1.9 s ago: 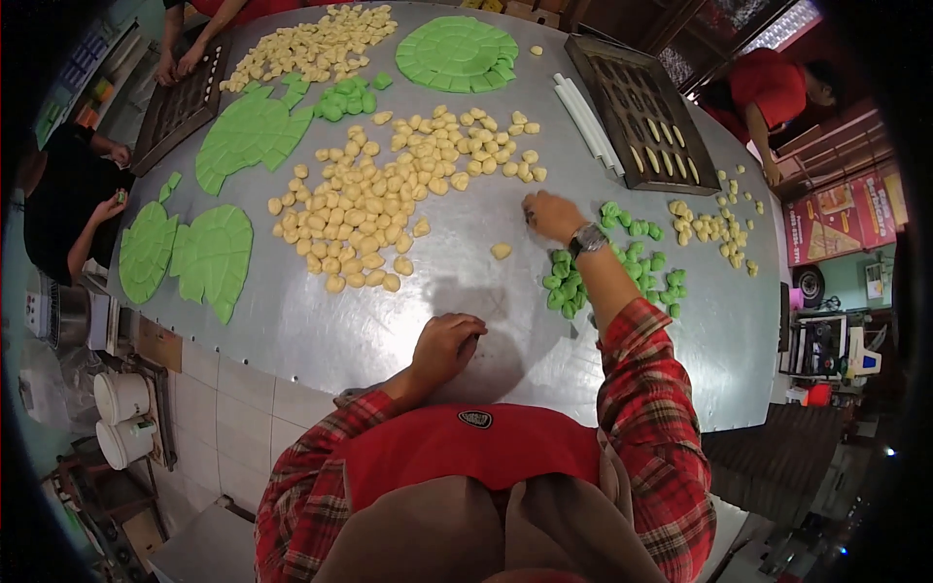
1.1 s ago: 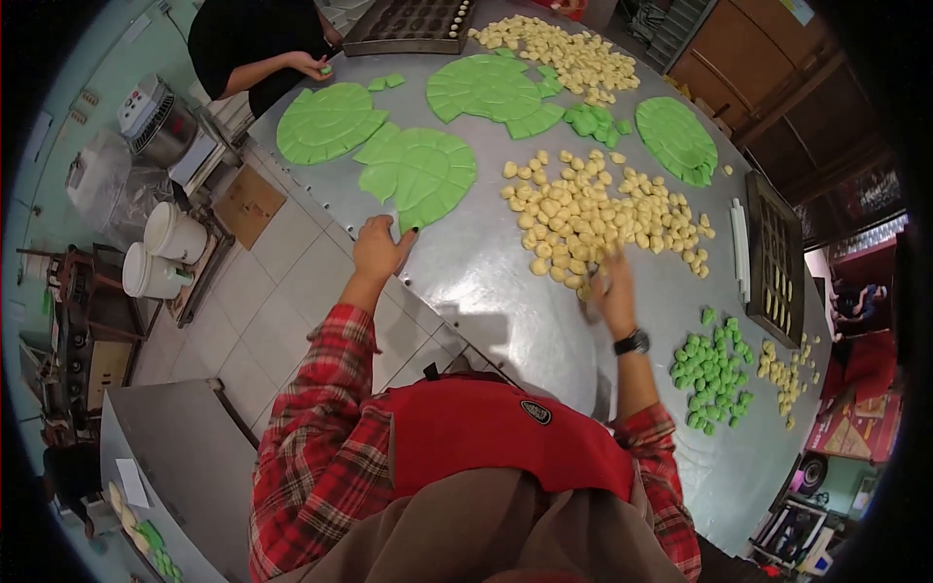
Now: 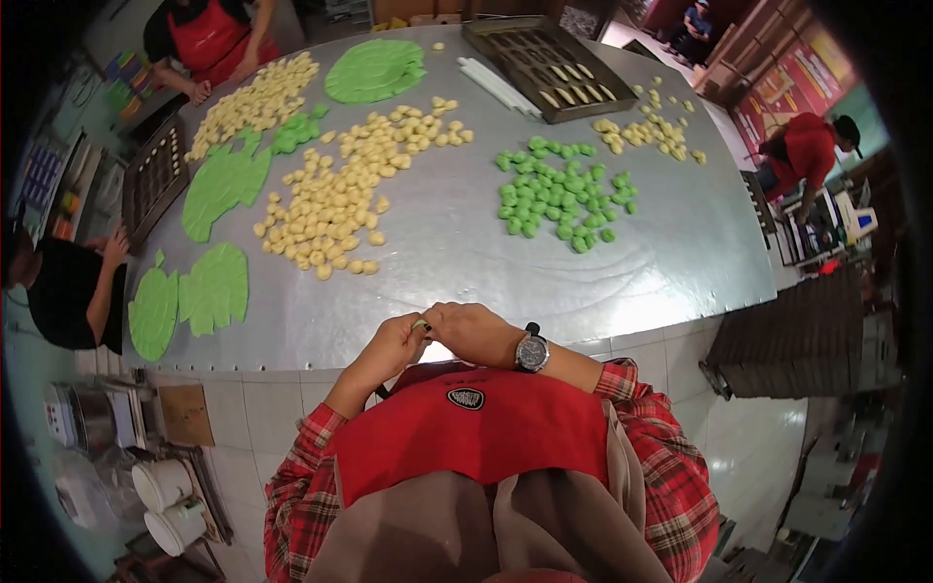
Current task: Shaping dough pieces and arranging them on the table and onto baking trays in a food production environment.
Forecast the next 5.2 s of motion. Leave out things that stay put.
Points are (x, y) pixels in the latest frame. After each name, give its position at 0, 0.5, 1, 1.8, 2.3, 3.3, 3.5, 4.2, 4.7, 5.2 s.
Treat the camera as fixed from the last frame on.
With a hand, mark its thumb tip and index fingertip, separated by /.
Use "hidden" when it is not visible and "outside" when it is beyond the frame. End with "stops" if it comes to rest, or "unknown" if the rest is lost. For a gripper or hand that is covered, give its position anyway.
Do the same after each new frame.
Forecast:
green dough piece: (423, 326) hidden hidden hidden (439, 252) stops
green dough piece: hidden hidden hidden hidden (240, 298) (421, 349) (416, 341) (359, 318) (430, 330) hidden
tapered green dough piece: hidden hidden hidden hidden hidden hidden hidden (400, 279) (393, 298) (393, 298)
left hand: (427, 329)/(432, 331) (438, 322)/(440, 294) (468, 307)/(470, 283) (365, 273)/(351, 260) (245, 299)/(235, 305) (448, 369)/(450, 367) (428, 349)/(436, 348) (365, 321)/(375, 320) (426, 324)/(432, 344) (483, 310)/(489, 290)
right hand: (436, 339)/(430, 322) (547, 328)/(542, 308) (517, 325)/(511, 297) (542, 271)/(538, 248) (521, 289)/(515, 267) (415, 315)/(401, 307) (414, 325)/(398, 297) (415, 291)/(397, 272) (433, 337)/(430, 329) (531, 332)/(522, 305)

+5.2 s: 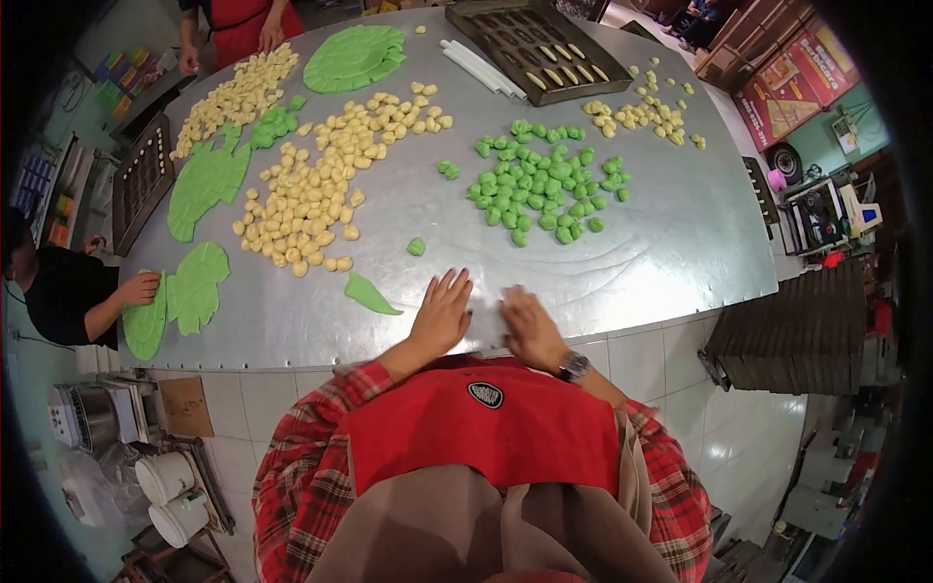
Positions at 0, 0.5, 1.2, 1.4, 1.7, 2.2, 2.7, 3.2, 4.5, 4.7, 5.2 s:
tapered green dough piece: (369, 294) (369, 294) (368, 299) (372, 299) (447, 311) (464, 328) hidden hidden hidden hidden hidden
left hand: (462, 303)/(469, 282) (471, 285)/(473, 261) (345, 304)/(352, 270) (354, 305)/(353, 279) (440, 316)/(442, 313) (453, 325)/(459, 331) (395, 323)/(391, 299) (421, 314)/(417, 287) (235, 325)/(236, 329) (196, 323)/(193, 331) (201, 319)/(195, 321)
right hand: (513, 326)/(503, 298) (493, 300)/(484, 275) (529, 295)/(521, 271) (493, 321)/(478, 303) (455, 322)/(442, 293) (458, 339)/(448, 319) (505, 317)/(497, 305) (476, 314)/(462, 289) (445, 216)/(438, 194) (437, 253)/(428, 232) (442, 250)/(434, 231)

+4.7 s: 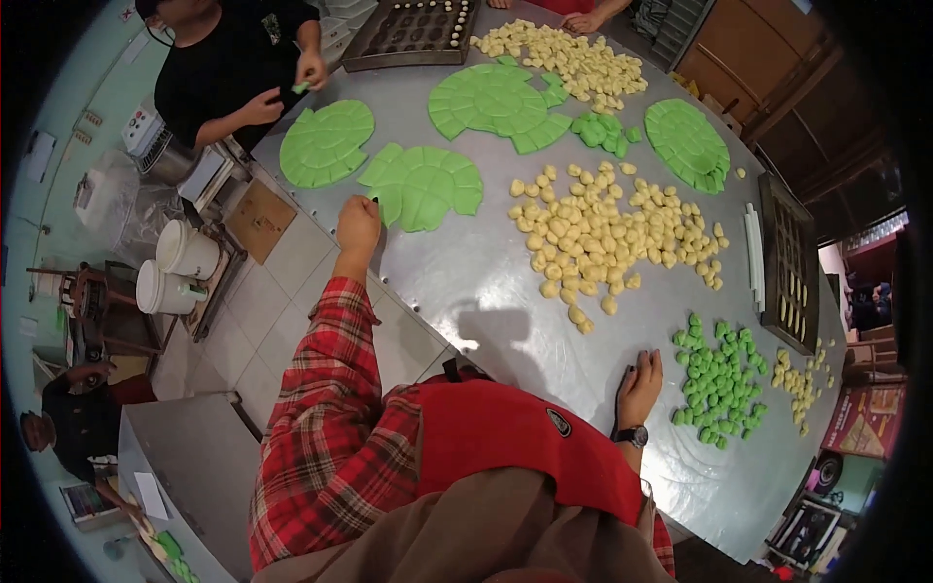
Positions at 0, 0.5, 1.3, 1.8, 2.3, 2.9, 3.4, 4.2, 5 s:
green dough piece: (388, 207) (386, 200) (584, 376) (632, 450) hidden hidden hidden hidden hidden
green dough piece: hidden hidden hidden hidden hidden hidden hidden (400, 186) (362, 266)
left hand: (384, 205)/(370, 207) (387, 204)/(377, 198) (563, 377)/(561, 388) (618, 428)/(607, 438) (589, 409)/(599, 396) (617, 381)/(628, 363) (617, 380)/(633, 367) (416, 196)/(395, 192) (360, 268)/(357, 267)
right hand: (635, 372)/(644, 353) (638, 372)/(646, 355) (614, 367)/(582, 350) (619, 444)/(627, 428) (627, 466)/(639, 446) (620, 415)/(632, 394) (635, 404)/(645, 384) (604, 389)/(609, 373) (439, 244)/(439, 212)

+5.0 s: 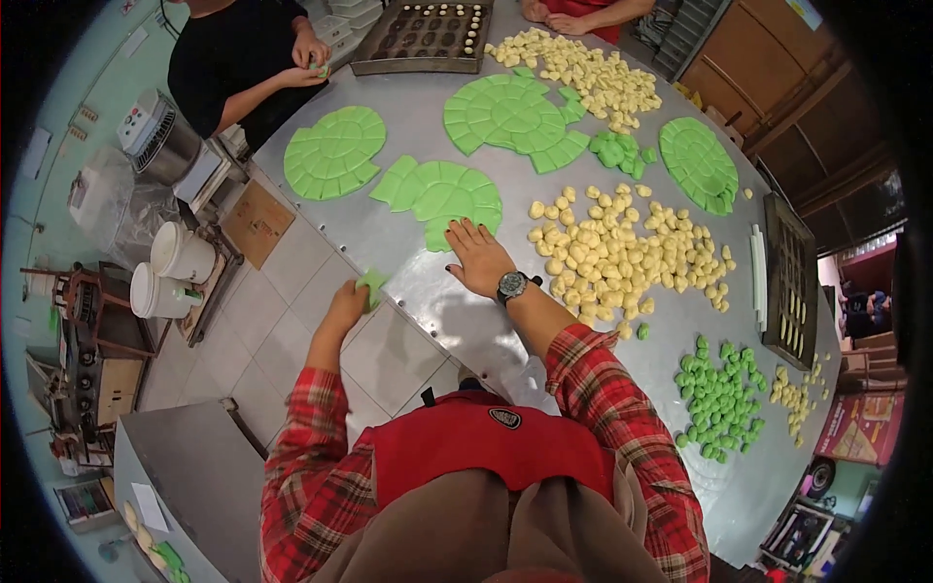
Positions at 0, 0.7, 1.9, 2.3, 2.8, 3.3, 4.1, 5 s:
green dough piece: (372, 286) (581, 400) hidden hidden (640, 393) hidden hidden hidden
green dough piece: (437, 238) (437, 238) (437, 238) (437, 238) (437, 238) (444, 225) (584, 428) (600, 414)
left hand: (370, 288)/(366, 286) (574, 406)/(580, 398) (622, 381)/(637, 359) (624, 393)/(638, 375) (631, 405)/(644, 378) (450, 233)/(422, 222) (575, 429)/(576, 430) (626, 405)/(642, 385)
right hand: (453, 266)/(453, 232) (594, 407)/(591, 383) (634, 418)/(648, 397) (618, 422)/(635, 400) (665, 443)/(672, 428) (614, 424)/(624, 404) (616, 409)/(601, 382) (624, 437)/(642, 414)

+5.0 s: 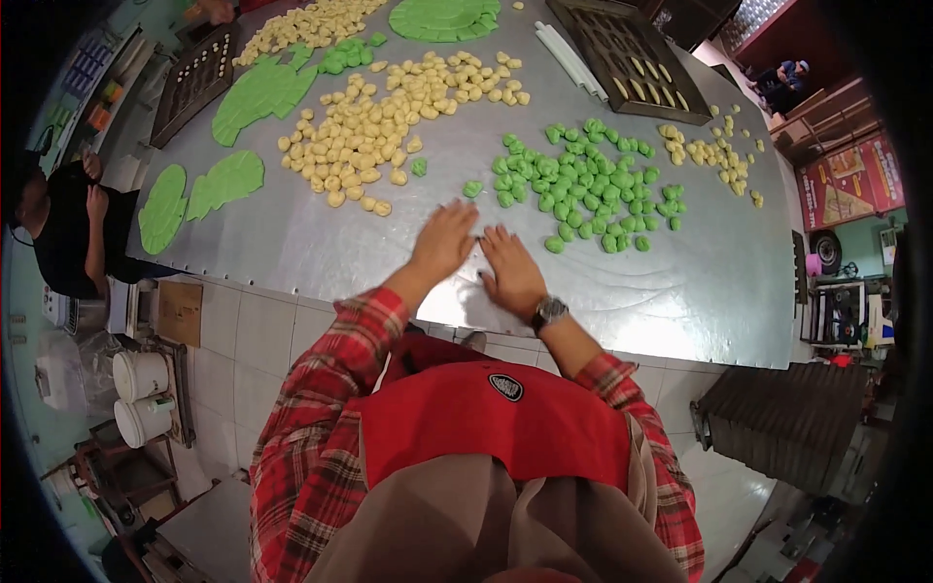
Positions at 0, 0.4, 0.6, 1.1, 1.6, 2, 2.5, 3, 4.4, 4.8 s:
green dough piece: (411, 264) (423, 258) (429, 254) hidden hidden hidden hidden hidden hidden hidden
green dough piece: (254, 173) (254, 173) (254, 173) (254, 173) (252, 166) (347, 232) (402, 272) hidden hidden hidden
left hand: (468, 248)/(469, 218) (465, 252)/(473, 232) (439, 252)/(437, 242) (342, 183)/(339, 176) (268, 179)/(253, 172) (344, 242)/(355, 222) (416, 290)/(423, 293) (474, 314)/(465, 332) (370, 191)/(362, 180) (229, 203)/(222, 215)
right hand: (489, 280)/(489, 245) (482, 284)/(479, 253) (506, 296)/(503, 273) (515, 244)/(515, 213) (478, 270)/(472, 244) (470, 264)/(461, 243) (426, 294)/(397, 256) (477, 321)/(476, 310) (560, 235)/(560, 204) (527, 287)/(521, 262)

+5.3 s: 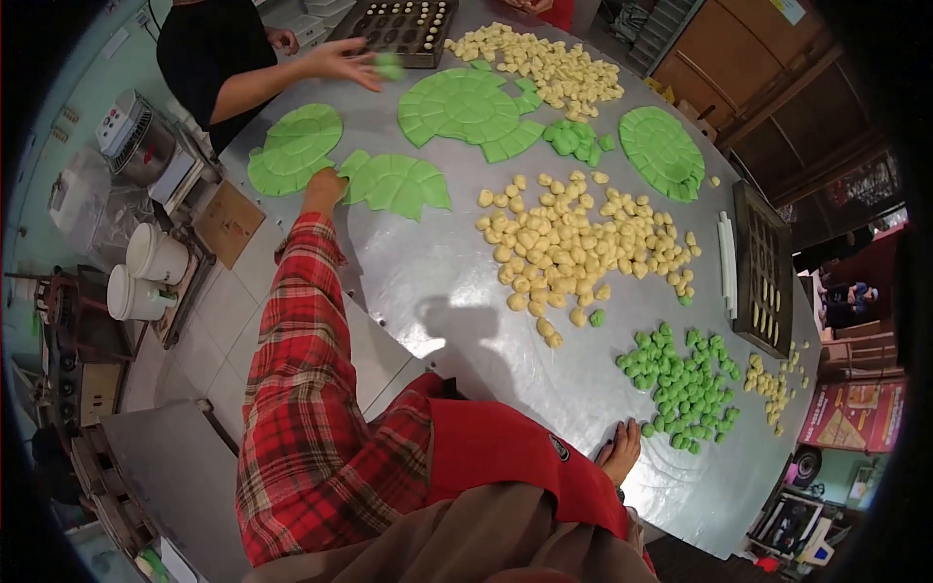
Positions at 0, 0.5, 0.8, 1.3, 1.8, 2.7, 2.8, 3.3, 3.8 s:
green dough strip: (347, 169) (280, 200) (545, 334) (567, 439) (564, 398) (566, 399) (566, 399) (567, 399) hidden
flat green dough piece: hidden hidden hidden hidden (604, 360) (576, 345) stops
left hand: (343, 178)/(332, 178) (272, 202)/(276, 202) (502, 336)/(504, 331) (557, 425)/(559, 423) (547, 391)/(552, 387) (552, 399)/(576, 390) (545, 389)/(566, 378) (559, 393)/(571, 386) (573, 366)/(579, 338)
right hand: (611, 445)/(621, 424) (603, 436)/(611, 418) (591, 396)/(582, 373) (554, 461)/(547, 434) (575, 406)/(592, 374) (581, 417)/(596, 392) (592, 422)/(605, 400) (589, 431)/(604, 410) (692, 444)/(697, 434)

